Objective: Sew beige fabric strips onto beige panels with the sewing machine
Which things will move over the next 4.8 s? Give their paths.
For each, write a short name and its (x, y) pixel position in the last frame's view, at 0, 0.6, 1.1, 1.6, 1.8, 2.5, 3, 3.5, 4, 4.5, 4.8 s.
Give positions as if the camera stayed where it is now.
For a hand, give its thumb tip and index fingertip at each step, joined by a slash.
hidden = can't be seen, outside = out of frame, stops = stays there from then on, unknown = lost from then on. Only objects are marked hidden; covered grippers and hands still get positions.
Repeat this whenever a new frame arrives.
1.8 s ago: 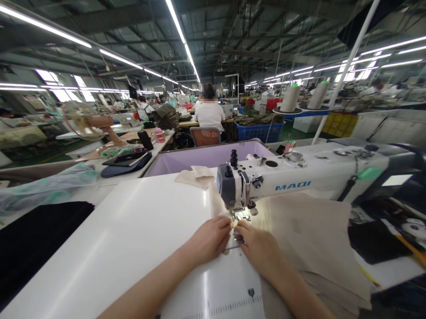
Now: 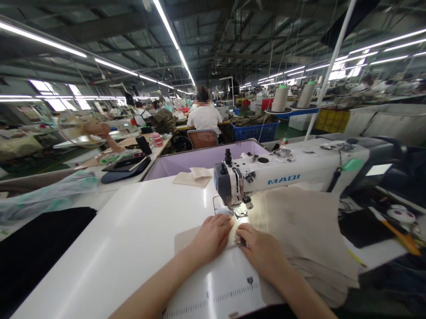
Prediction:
folded beige fabric piece: (202, 239) (203, 236) (205, 234) (203, 218) (201, 215) (212, 246) (205, 243) (202, 233) (201, 231) (203, 229) (204, 228)
small thread snips: (242, 241) (241, 239) (243, 248) (238, 226) (238, 228) (252, 238) (244, 262) (242, 242) (241, 241) (241, 243) (242, 246)
left hand: (228, 234)/(236, 225) (228, 231)/(237, 223) (234, 253)/(244, 242) (230, 229)/(237, 227) (227, 223)/(235, 220) (213, 219)/(215, 220) (223, 241)/(229, 238) (235, 233)/(237, 223) (233, 232)/(237, 222) (232, 240)/(239, 227) (233, 253)/(241, 241)
right hand: (244, 242)/(235, 239) (244, 240)/(236, 237) (249, 248)/(238, 243) (241, 230)/(235, 226) (241, 231)/(237, 230) (253, 239)/(243, 228) (247, 263)/(238, 258) (246, 242)/(236, 239) (247, 245)/(235, 237) (247, 245)/(234, 237) (248, 249)/(237, 242)

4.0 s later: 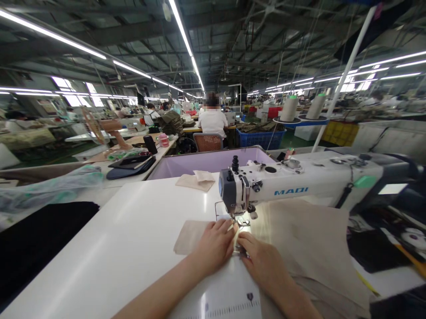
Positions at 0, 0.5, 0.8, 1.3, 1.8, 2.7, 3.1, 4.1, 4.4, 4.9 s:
folded beige fabric piece: (202, 237) (204, 235) (205, 234) (205, 215) (204, 214) (234, 270) (230, 247) (211, 216) (210, 182) (210, 182)
beige fabric panel: (306, 242) (306, 242) (306, 242) (306, 242) (306, 242) (306, 242) (306, 242) (306, 242) (306, 242) (300, 252)
small thread snips: (242, 252) (242, 253) (243, 257) (241, 240) (241, 245) (243, 252) (240, 238) (289, 260) (307, 268) (294, 270)
left hand: (234, 241)/(239, 230) (233, 249)/(241, 236) (234, 264)/(243, 252) (231, 233)/(236, 233) (229, 234)/(236, 228) (233, 248)/(241, 246) (228, 233)/(236, 231) (209, 244)/(216, 237) (219, 237)/(227, 227) (232, 262)/(250, 251)
right hand: (249, 256)/(236, 246) (248, 256)/(235, 247) (249, 261)/(238, 252) (243, 242)/(234, 239) (244, 246)/(235, 242) (250, 255)/(238, 249) (244, 240)/(237, 238) unknown

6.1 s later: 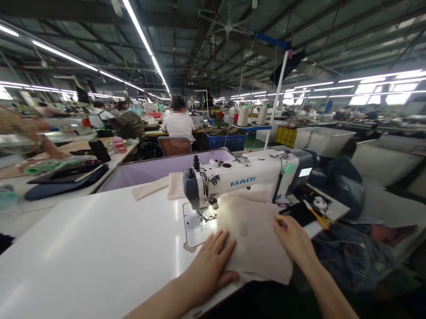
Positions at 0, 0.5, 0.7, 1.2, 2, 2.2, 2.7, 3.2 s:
beige fabric panel: (253, 237) (256, 237) (256, 236) (255, 236) outside (170, 311) (167, 291) (175, 258)
small thread snips: (282, 223) hidden hidden hidden (219, 251) (213, 224) (235, 268) (221, 238)
left hand: (235, 280)/(237, 242) (241, 280)/(242, 242) (241, 281)/(242, 242) (244, 287)/(241, 240) (181, 301)/(194, 292) (162, 305)/(174, 276) outside/(149, 315) (148, 265)/(147, 276)
right hand: (274, 220)/(271, 218) (270, 209)/(271, 211) (269, 208)/(271, 213) (271, 209)/(271, 213) (200, 275)/(199, 266) (198, 230)/(202, 233) (221, 275)/(223, 283) (210, 244)/(214, 239)

